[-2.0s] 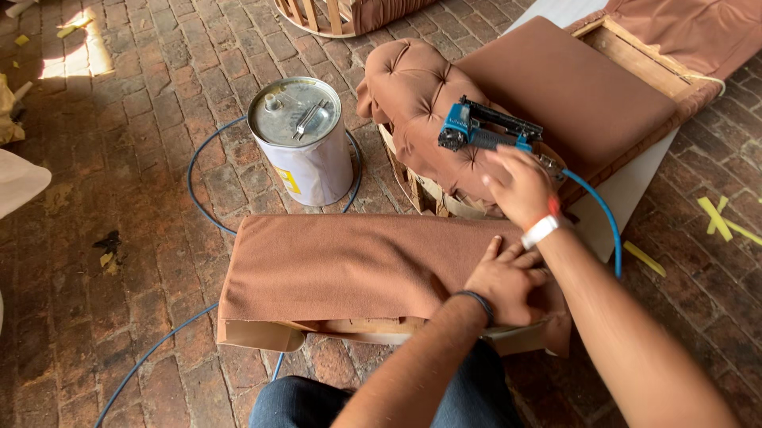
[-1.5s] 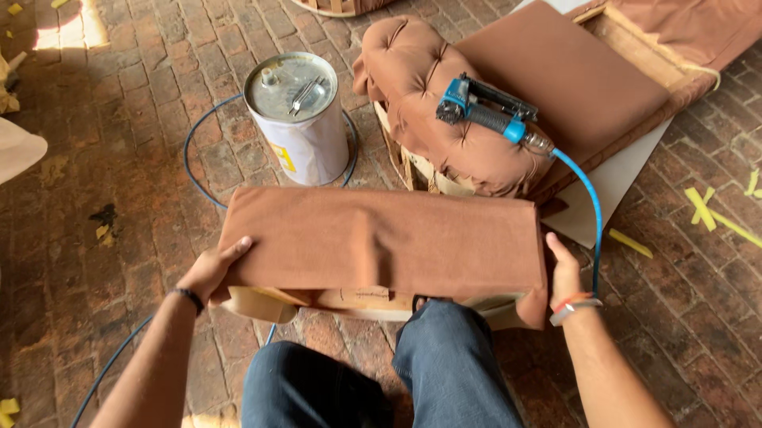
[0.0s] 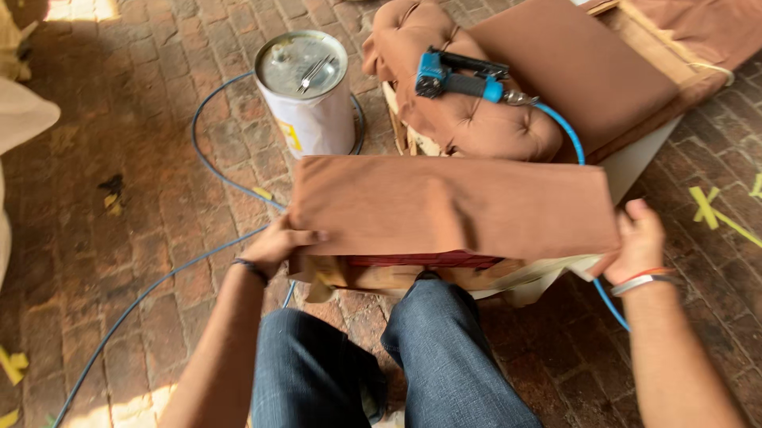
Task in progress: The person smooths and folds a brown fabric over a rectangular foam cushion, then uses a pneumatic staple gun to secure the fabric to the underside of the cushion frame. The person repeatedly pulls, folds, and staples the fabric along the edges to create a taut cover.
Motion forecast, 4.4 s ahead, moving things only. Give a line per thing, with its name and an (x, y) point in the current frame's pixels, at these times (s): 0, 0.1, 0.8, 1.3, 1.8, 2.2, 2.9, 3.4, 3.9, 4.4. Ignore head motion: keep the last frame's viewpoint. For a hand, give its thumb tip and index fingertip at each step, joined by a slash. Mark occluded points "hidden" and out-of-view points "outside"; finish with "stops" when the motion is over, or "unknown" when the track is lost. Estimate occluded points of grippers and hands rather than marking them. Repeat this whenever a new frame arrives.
blue pneumatic staple gun: (460, 80) (460, 80) (460, 80) (460, 80) (460, 80) (460, 80) (460, 80) (460, 80) (442, 65) (407, 297)
rectangular cushion frame covered in brown fabric: (452, 216) (477, 215) (496, 216) (491, 221) (488, 223) (493, 222) (501, 218) (495, 215) (491, 211) (499, 212)
left hand: (322, 239)/(319, 212) (354, 255)/(340, 210) (354, 266)/(352, 248) (363, 257)/(366, 256) (366, 282)/(369, 280) (368, 248)/(363, 225) (377, 261)/(379, 223) (375, 272)/(376, 226) (368, 280)/(375, 232) (368, 273)/(378, 223)
right hand: (633, 201)/(601, 200) (650, 190)/(620, 191) (389, 251)/(375, 239) (381, 268)/(381, 256) (386, 272)/(391, 276) (390, 269)/(391, 276) (384, 266)/(393, 273) (411, 199)/(419, 198) (437, 124)/(458, 53) (450, 295)/(411, 252)

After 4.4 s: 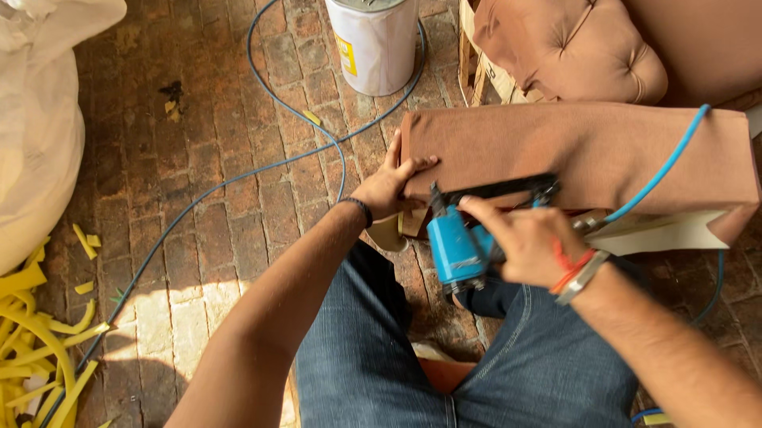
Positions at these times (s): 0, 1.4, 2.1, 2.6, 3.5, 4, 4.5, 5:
blue pneumatic staple gun: (482, 232) (600, 96) (589, 14) (593, 26) stops
rectangular cushion frame covered in brown fabric: (577, 164) (565, 175) (560, 174) (553, 173) (556, 194) (559, 206) (556, 180) (556, 174)
left hand: (417, 211)/(436, 160) (467, 226)/(476, 161) (529, 231)/(549, 162) (552, 214)/(551, 190) (546, 239)/(536, 240) (571, 163)/(577, 148) (561, 224)/(586, 173) (558, 212)/(591, 171)
right hand: (504, 245)/(471, 194) (592, 130)/(583, 74) (548, 93)/(570, 30) (596, 213)/(584, 194) (562, 247)/(564, 228) (561, 253)/(563, 256) (557, 219)/(558, 221) (563, 216)/(565, 222)

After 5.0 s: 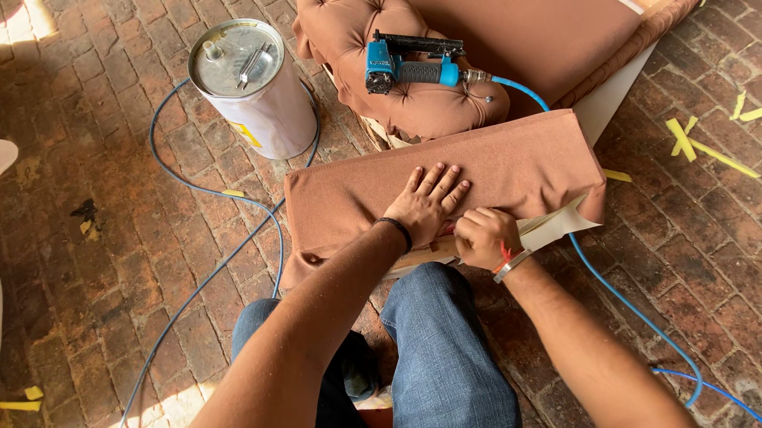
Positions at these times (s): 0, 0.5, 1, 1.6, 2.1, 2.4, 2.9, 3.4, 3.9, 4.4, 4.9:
blue pneumatic staple gun: (412, 67) (401, 62) (534, 206) (448, 274) (443, 273) (510, 285) (472, 82) (399, 77) stops
rectangular cushion frame covered in brown fabric: (443, 190) (447, 188) (438, 197) (444, 189) (444, 189) (437, 193) (431, 189) (442, 183) (429, 191) (390, 209) (387, 212)
left hand: (456, 223)/(469, 179) (447, 213)/(467, 181) (441, 229)/(463, 184) (434, 213)/(455, 180) (432, 213)/(454, 182) (429, 215)/(457, 181) (439, 232)/(462, 177) (439, 216)/(464, 182) (427, 212)/(445, 180) (404, 224)/(417, 185) (466, 213)/(458, 209)
right hand: (462, 225)/(465, 230) (386, 99)/(395, 28) (520, 221)/(528, 210) (465, 274)/(462, 287) (457, 270)/(447, 273) (531, 281)/(502, 278) (475, 106)/(443, 71) (414, 109)/(408, 69) (574, 161)/(576, 158) (485, 222)/(500, 197) (485, 206)/(472, 202)

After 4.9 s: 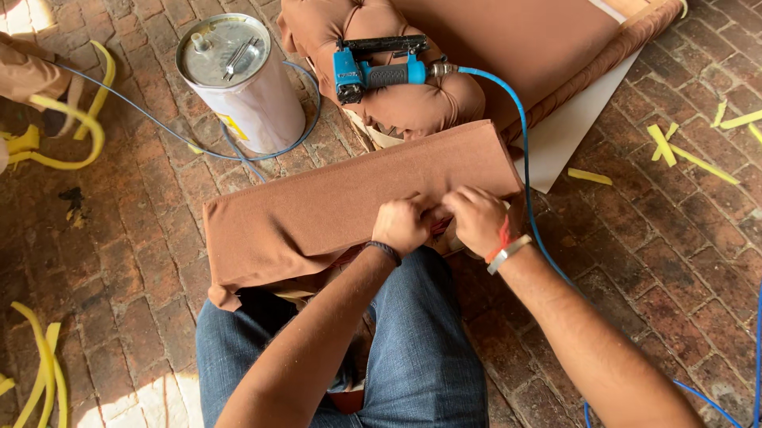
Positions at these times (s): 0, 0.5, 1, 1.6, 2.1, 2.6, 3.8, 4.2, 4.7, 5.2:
blue pneumatic staple gun: (380, 70) (380, 70) (380, 70) (380, 70) (380, 70) (375, 68) (498, 243) (481, 247) (461, 246) (432, 255)
rectangular cushion frame covered in brown fabric: (363, 208) (372, 206) (370, 212) (367, 215) (366, 206) (368, 195) (362, 207) (363, 204) (369, 191) (371, 189)
left hand: (440, 211)/(433, 207) (367, 152)/(358, 142) (452, 233)/(473, 186) (462, 230)/(480, 181) (462, 217)/(500, 187) (461, 208)/(472, 178) (448, 206)/(482, 178) (440, 207)/(477, 177) (394, 218)/(416, 178) (381, 219)/(414, 174)
right hand: (460, 206)/(447, 201) (453, 224)/(453, 228) (457, 239)/(462, 241) (481, 222)/(476, 221) (490, 214)/(488, 213) (361, 120)/(357, 38) (480, 255)/(491, 248) (463, 258)/(477, 253) (444, 258)/(454, 260) (418, 269)/(428, 274)

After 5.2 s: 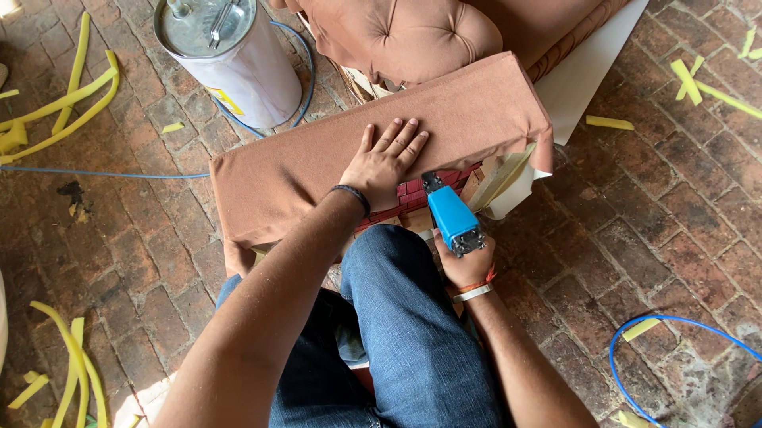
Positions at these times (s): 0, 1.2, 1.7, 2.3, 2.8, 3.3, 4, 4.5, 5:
blue pneumatic staple gun: (451, 216) (384, 5) (380, 15) (380, 15) (380, 15) (380, 15) (383, 1) (380, 112) (402, 230)
rectangular cushion frame covered in brown fabric: (381, 151) (388, 163) (394, 160) (399, 159) (402, 159) (397, 157) (386, 154) stops
left hand: (394, 183)/(427, 131) (348, 230)/(335, 175) (318, 225)/(320, 208) (335, 220)/(323, 207) (300, 193)/(296, 179) (341, 227)/(348, 181) (331, 210)/(344, 168) (337, 216)/(356, 177) (327, 210)/(357, 171)
right hand: (436, 232)/(447, 237) (370, 77)/(367, 18) (353, 211)/(332, 203) (346, 213)/(344, 199) (352, 222)/(350, 220) (349, 231)/(344, 233) (377, 56)/outside (386, 152)/(396, 127) (390, 244)/(407, 238)

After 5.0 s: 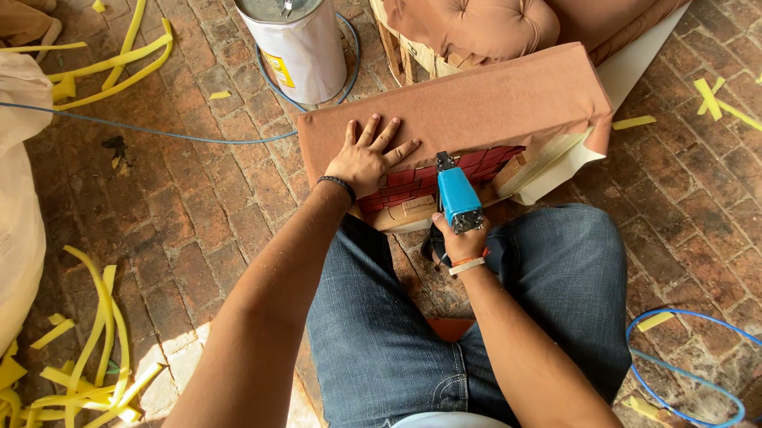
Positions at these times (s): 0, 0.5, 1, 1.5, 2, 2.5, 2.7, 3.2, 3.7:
blue pneumatic staple gun: (457, 195) (457, 198) (441, 199) (411, 210) (380, 214) (369, 218) (363, 220) (412, 203) (484, 185)
left hand: (383, 174)/(418, 140) (382, 174)/(418, 140) (384, 168)/(418, 138) (386, 170)/(418, 136) (350, 195)/(359, 138) (357, 187)/(360, 135) (351, 185)/(362, 134) (346, 189)/(351, 137) (342, 189)/(339, 132)
right hand: (437, 213)/(453, 210) (433, 214)/(447, 206) (421, 218)/(431, 218) (401, 220)/(409, 211) (381, 226)/(387, 209) (369, 227)/(378, 214) (363, 228)/(371, 212) (400, 217)/(411, 208) (456, 204)/(466, 197)

